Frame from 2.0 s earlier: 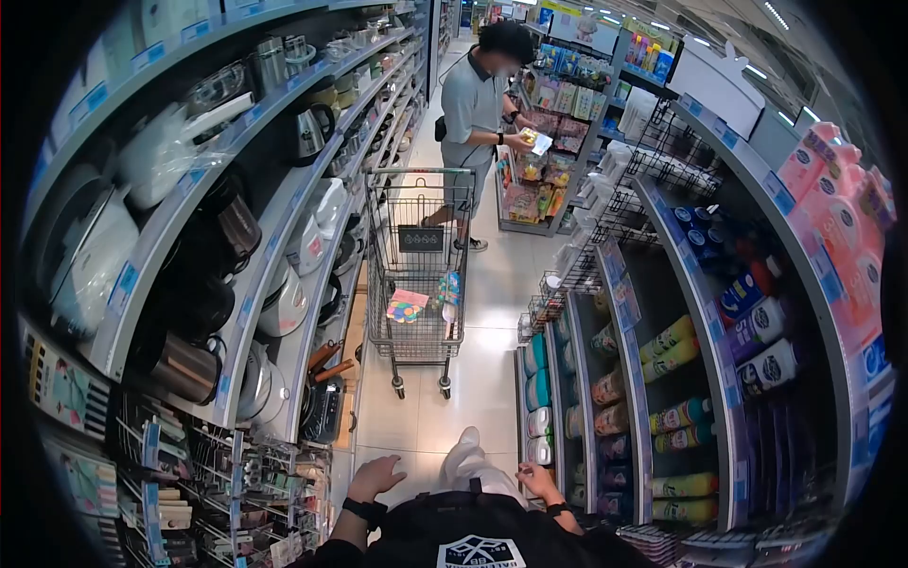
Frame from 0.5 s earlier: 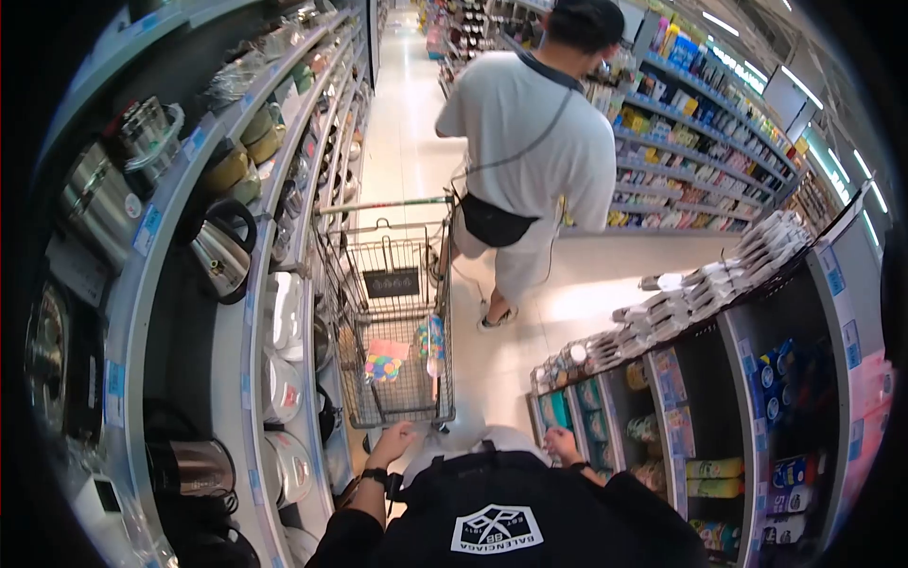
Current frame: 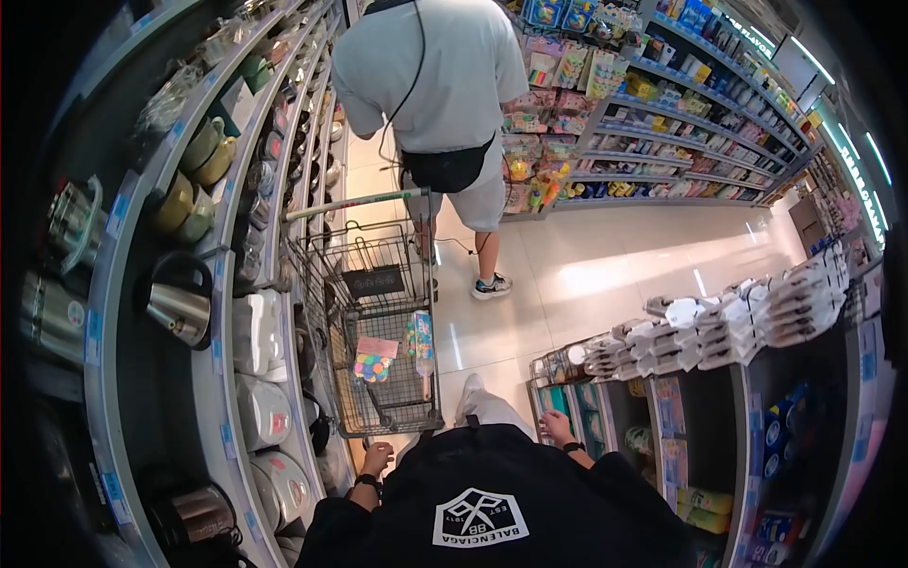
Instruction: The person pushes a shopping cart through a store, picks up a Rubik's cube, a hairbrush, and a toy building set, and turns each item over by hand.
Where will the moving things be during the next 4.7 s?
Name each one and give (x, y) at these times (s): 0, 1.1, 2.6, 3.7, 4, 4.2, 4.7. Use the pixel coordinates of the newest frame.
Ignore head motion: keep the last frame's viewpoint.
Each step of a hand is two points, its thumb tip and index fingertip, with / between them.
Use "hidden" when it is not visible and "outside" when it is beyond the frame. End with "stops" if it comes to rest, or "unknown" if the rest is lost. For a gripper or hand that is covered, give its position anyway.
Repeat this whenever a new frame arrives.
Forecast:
metal wire shopping cart: (376, 324) (385, 292) (390, 222) (386, 234) stops
beige hairbrush on lavender card: (424, 361) (424, 361) (439, 287) (483, 324) (490, 310) (480, 307) (449, 232)
left hand: (393, 446)/(392, 446) (356, 414)/(357, 414) (429, 271)/(423, 272) (426, 289)/(426, 285) (427, 237)/(426, 237) (424, 205)/(426, 206) (421, 165)/(425, 163)
right hand: (542, 415)/(541, 412) (442, 323)/(442, 320) (433, 207)/(436, 207) (480, 252)/(479, 249) (492, 236)/(490, 237) (481, 229)/(475, 229) (437, 168)/(436, 166)

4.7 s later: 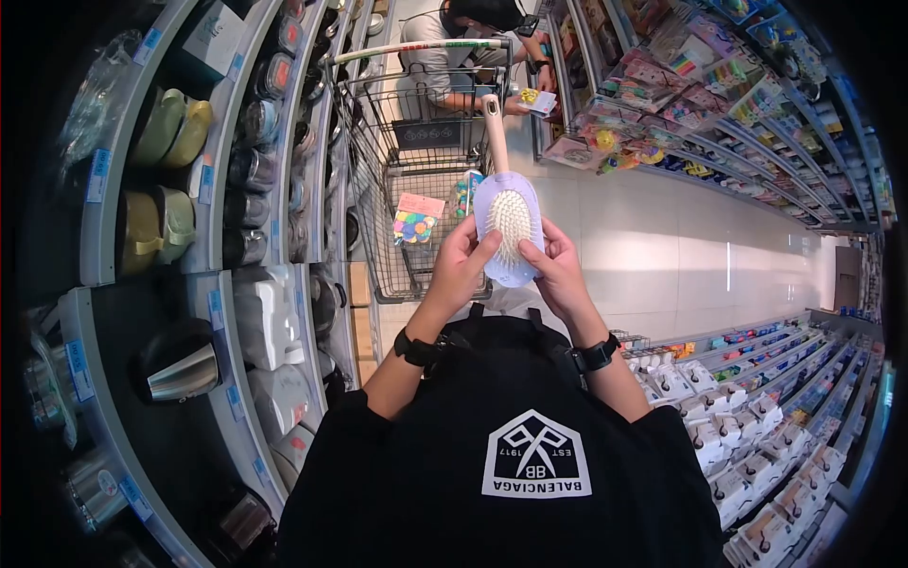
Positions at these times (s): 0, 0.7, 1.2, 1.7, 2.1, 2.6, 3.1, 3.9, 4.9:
beige hairbrush on lavender card: (505, 206) (475, 265) (443, 259) (461, 244) (454, 223) (479, 236) (508, 260) (508, 250) (456, 363)
left hand: (498, 232)/(502, 213) (468, 286)/(479, 268) (452, 296)/(448, 259) (473, 260)/(468, 234) (461, 240)/(450, 212) (475, 263)/(473, 228) (499, 287)/(499, 251) (491, 269)/(468, 241) (441, 322)/(447, 316)
right hand: (523, 242)/(519, 213) (496, 290)/(500, 259) (468, 285)/(463, 272) (491, 263)/(481, 262) (800, 459)/(789, 411) (540, 227)/(539, 226) (549, 223)/(545, 229) (546, 220)/(549, 225) (517, 419)/(531, 415)

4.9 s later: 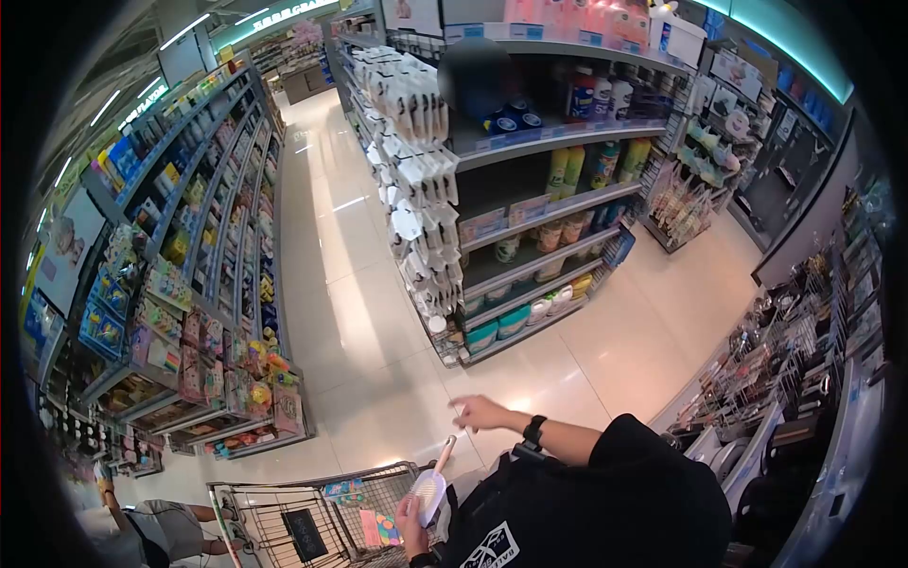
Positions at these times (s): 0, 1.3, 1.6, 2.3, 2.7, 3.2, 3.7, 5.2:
beige hairbrush on lavender card: (431, 484) (400, 489) (392, 496) (420, 503) (387, 537) (376, 546) (433, 498) (352, 546)
left hand: (417, 500)/(414, 496) (410, 493)/(391, 491) (403, 504)/(382, 502) (457, 512)/(413, 500) (425, 535)/(384, 517) (402, 542)/(380, 519) (470, 491)/(424, 485) (360, 536)/(329, 542)
right hand: (460, 413)/(457, 399) (413, 474)/(420, 478) (398, 479)/(403, 486) (443, 514)/(414, 497) (429, 522)/(403, 509) (429, 533)/(412, 530) (461, 499)/(455, 495) outside/(312, 552)

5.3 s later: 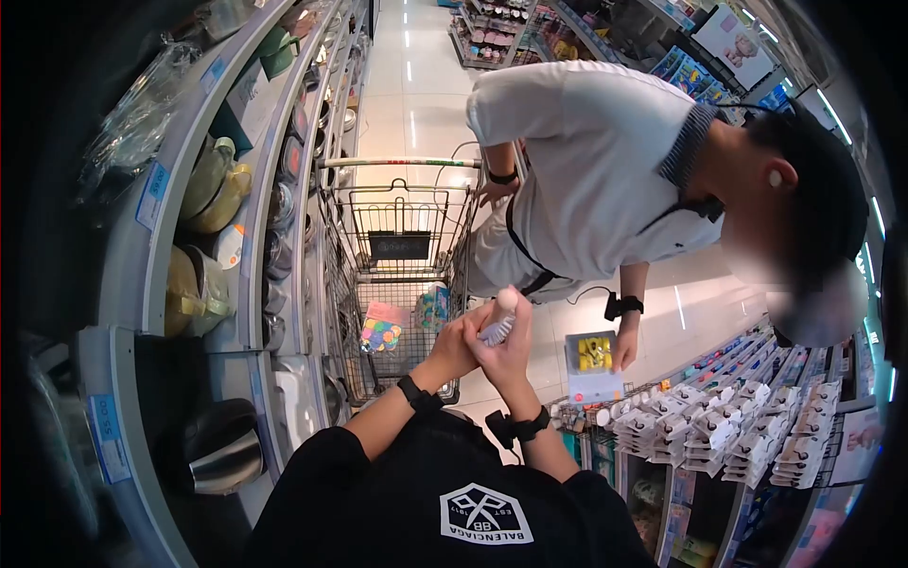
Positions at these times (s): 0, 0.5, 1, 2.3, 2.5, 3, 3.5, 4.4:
metal wire shopping cart: (397, 287) (397, 287) (397, 267) (393, 251) (394, 239) (386, 214) (384, 187) (389, 152)
beige hairbrush on lavender card: (499, 321) (514, 228) (529, 239) (503, 206) (505, 180) (506, 134) (498, 108) (480, 67)
left hand: (494, 344)/(494, 301) (393, 341)/(382, 325) (388, 327)/(380, 317) (355, 324)/(341, 322) (362, 310)/(357, 316) (373, 257)/(369, 261) (380, 204)/(374, 210) (373, 140)/(371, 146)
right hand: (468, 328)/(513, 289) (482, 247)/(512, 211) (574, 230)/(515, 202) (532, 184)/(529, 190) (532, 167)/(532, 175) (527, 132)/(529, 135) (511, 91)/(506, 95) (496, 54)/(501, 61)

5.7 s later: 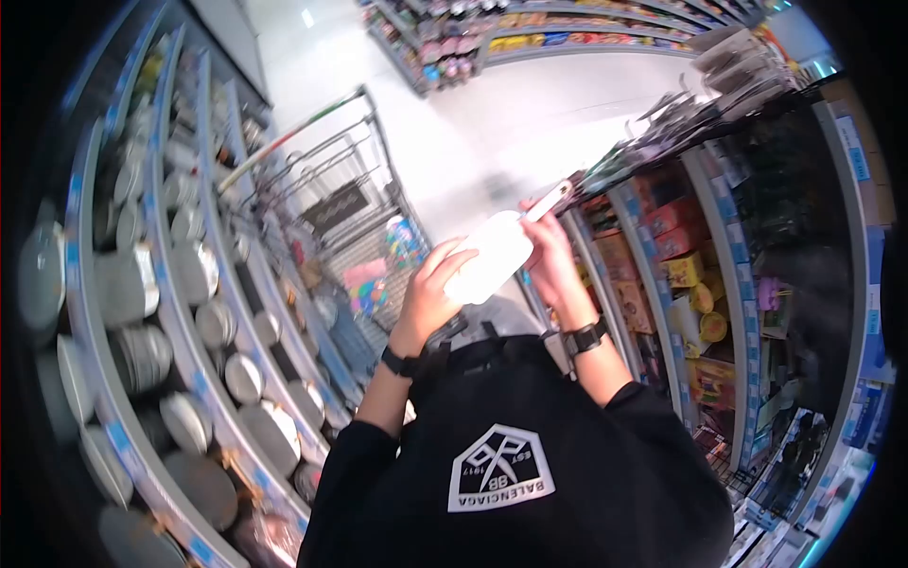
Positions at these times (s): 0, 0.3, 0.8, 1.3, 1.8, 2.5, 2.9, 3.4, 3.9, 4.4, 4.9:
beige hairbrush on lavender card: (501, 246) (497, 164) (533, 85) (577, 46) (578, 16) (634, 47) (661, 58) (645, 51) (651, 53) (623, 80) (594, 85)
left hand: (473, 280)/(474, 251) (467, 189)/(468, 188) (493, 90)/(502, 103) (550, 38)/(553, 48) (561, 1)/(566, 10) (644, 38)/(640, 45) (673, 53)/(671, 61) (657, 51)/(660, 63) (665, 52)/(665, 60) (668, 70)/(677, 83) (675, 114)/(686, 124)
right hand: (529, 218)/(521, 203) (516, 153)/(513, 147) (549, 72)/(552, 72) (607, 43)/(615, 53) (618, 34)/(615, 39) (630, 51)/(622, 52) (651, 61)/(648, 65) (632, 49)/(633, 54) (633, 51)/(635, 56) (608, 62)/(601, 64) (584, 68)/(576, 67)

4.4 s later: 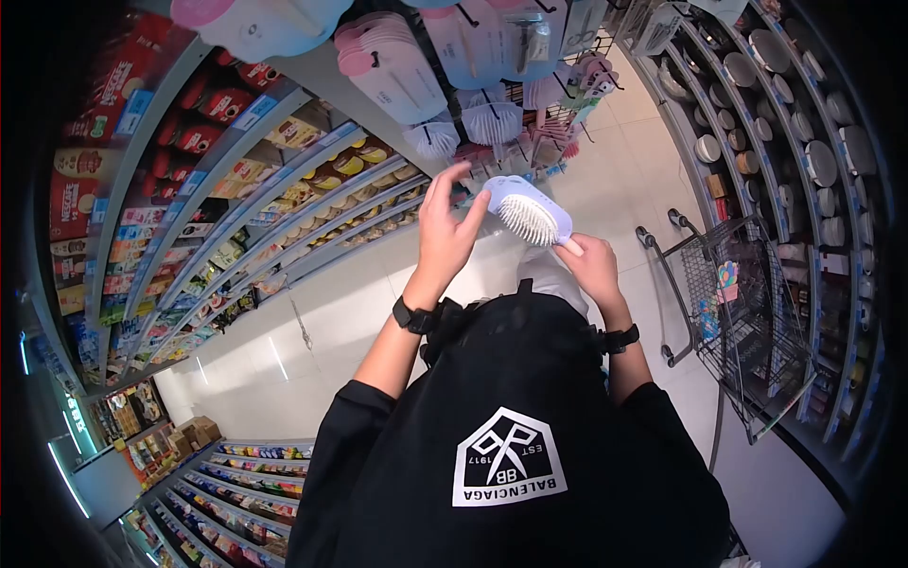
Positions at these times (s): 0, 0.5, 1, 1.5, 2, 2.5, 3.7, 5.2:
beige hairbrush on lavender card: (535, 220) (589, 207) (601, 185) (558, 182) (568, 198) (532, 160) (509, 154) (461, 185)
left hand: (488, 196)/(471, 171) (485, 126)/(475, 102) (485, 132)/(479, 131) (478, 121)/(476, 122) (475, 126)/(469, 122) (483, 144)/(493, 146) (480, 142)/(474, 139) (427, 157)/(433, 159)
right hand: (558, 250)/(567, 248) (600, 236)/(605, 243) (600, 219)/(601, 227) (590, 219)/(593, 206) (619, 184)/(620, 178) (584, 192)/(581, 192) (526, 193)/(528, 185) (486, 230)/(495, 219)

